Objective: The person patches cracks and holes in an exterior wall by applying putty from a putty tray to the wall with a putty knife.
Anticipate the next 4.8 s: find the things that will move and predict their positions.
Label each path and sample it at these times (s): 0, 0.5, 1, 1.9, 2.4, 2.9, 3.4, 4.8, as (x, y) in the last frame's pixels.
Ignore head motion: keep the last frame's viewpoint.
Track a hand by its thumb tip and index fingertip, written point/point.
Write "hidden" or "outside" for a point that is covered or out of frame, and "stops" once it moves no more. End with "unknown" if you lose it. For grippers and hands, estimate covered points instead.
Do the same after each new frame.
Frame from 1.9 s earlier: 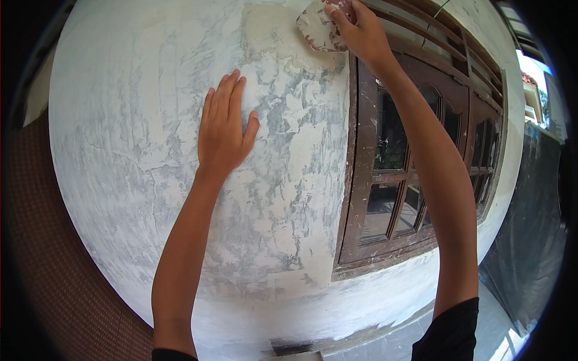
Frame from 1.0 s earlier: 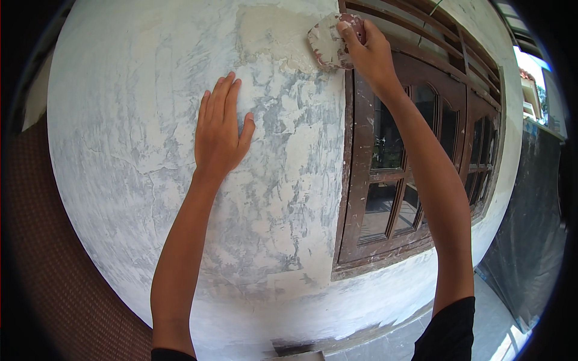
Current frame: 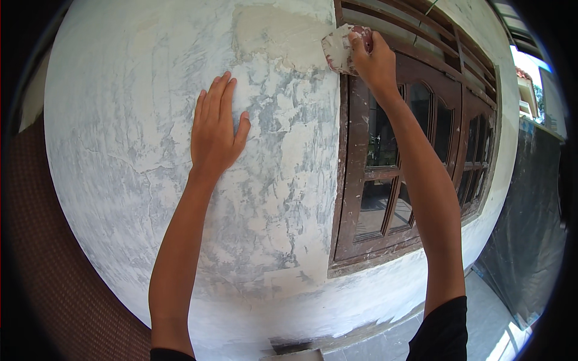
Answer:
putty-covered red putty knife: (346, 49) (353, 50) (357, 38) (354, 24) (352, 38) (363, 41) (361, 38) (378, 40)
right hand: (350, 34)/(361, 41) (356, 37)/(364, 46) (360, 25)/(369, 34) (359, 11)/(362, 17) (356, 23)/(367, 33) (363, 28)/(369, 39) (366, 26)/(367, 33) (388, 34)/(381, 37)

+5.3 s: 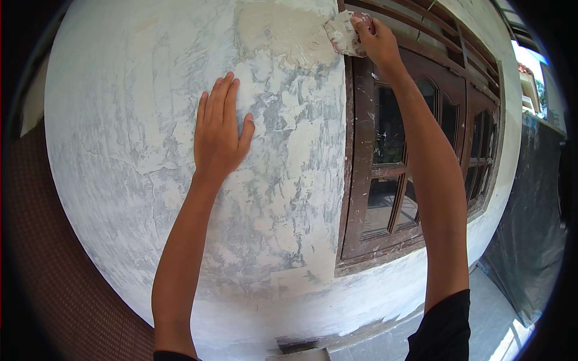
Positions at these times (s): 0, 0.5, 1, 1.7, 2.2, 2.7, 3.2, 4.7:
putty-covered red putty knife: (348, 33) (343, 33) (322, 38) (365, 33) (372, 33) (377, 48) (379, 62) outside
right hand: (352, 20)/(358, 26) (345, 17)/(354, 19) (329, 21)/(340, 27) (371, 18)/(378, 22) (371, 18)/(380, 24) (375, 33)/(381, 43) (385, 50)/(388, 58) (318, 360)/(320, 360)

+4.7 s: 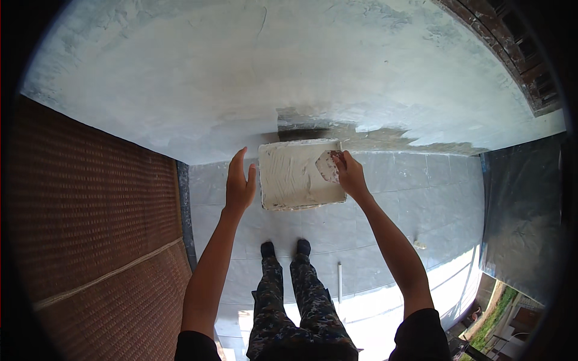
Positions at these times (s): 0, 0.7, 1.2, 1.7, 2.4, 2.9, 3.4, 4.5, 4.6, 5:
putty-covered red putty knife: (330, 166) (305, 191) (303, 194) (306, 194) (326, 160) outside hidden hidden hidden hidden
left hand: (252, 165)/(244, 148) (269, 203)/(258, 189) (268, 204)/(258, 189) (268, 204)/(258, 189) (254, 158)/(245, 135) unknown
right hand: (334, 157)/(336, 157) (307, 190)/(309, 188) (305, 194)/(306, 191) (303, 190)/(300, 189) (335, 155)/(327, 148) outside unknown

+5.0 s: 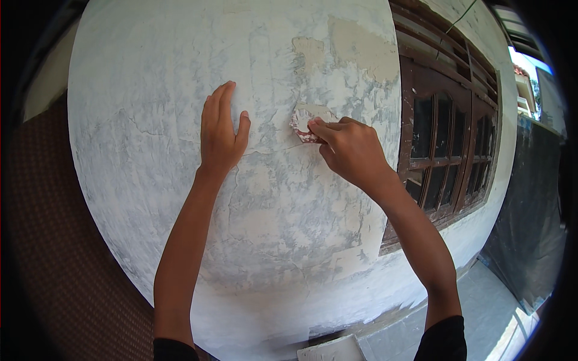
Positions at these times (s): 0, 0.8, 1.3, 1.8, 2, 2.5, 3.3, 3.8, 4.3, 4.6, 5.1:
putty-covered red putty knife: (311, 125) (325, 42) (396, 38) (408, 55) (349, 33) (397, 51) (316, 44) (387, 58) (420, 70) (326, 43) (317, 34)
right hand: (330, 136)/(321, 127) (326, 34)/(338, 36) (391, 32)/(396, 38) (408, 43)/(411, 51) (361, 29)/(366, 34) (401, 48)/(403, 54) (329, 37)/(339, 40) (395, 54)/(397, 63) (417, 64)/(418, 71) (335, 36)/(346, 39) (336, 23)/(344, 29)

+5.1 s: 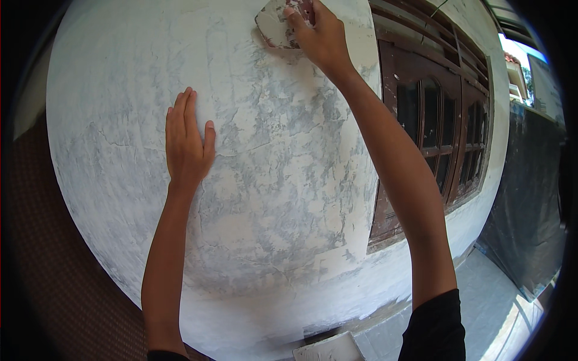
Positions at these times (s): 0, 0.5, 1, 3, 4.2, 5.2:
putty-covered red putty knife: (283, 23) (388, 21) (407, 48) (368, 39) (296, 32) (391, 50)
right hand: (301, 10)/(313, 16) (392, 16)/(393, 24) (408, 39)/(411, 46) (380, 36)/(379, 43) (312, 19)/(324, 26) (387, 41)/(389, 50)

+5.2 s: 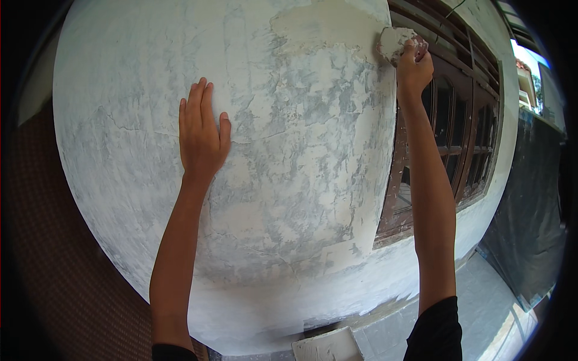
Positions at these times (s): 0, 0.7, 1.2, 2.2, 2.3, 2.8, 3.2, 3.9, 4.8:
putty-covered red putty knife: (402, 46) (331, 8) (402, 29) (370, 40) (406, 50) (342, 35) (399, 80) (350, 277) (339, 355)
right hand: (398, 37)/(400, 46) outside/(349, 6) (407, 25)/(407, 35) (375, 30)/(381, 39) (407, 42)/(410, 51) (348, 25)/(355, 34) (409, 73)/(403, 76) (357, 269)/(354, 270) (341, 352)/(343, 352)

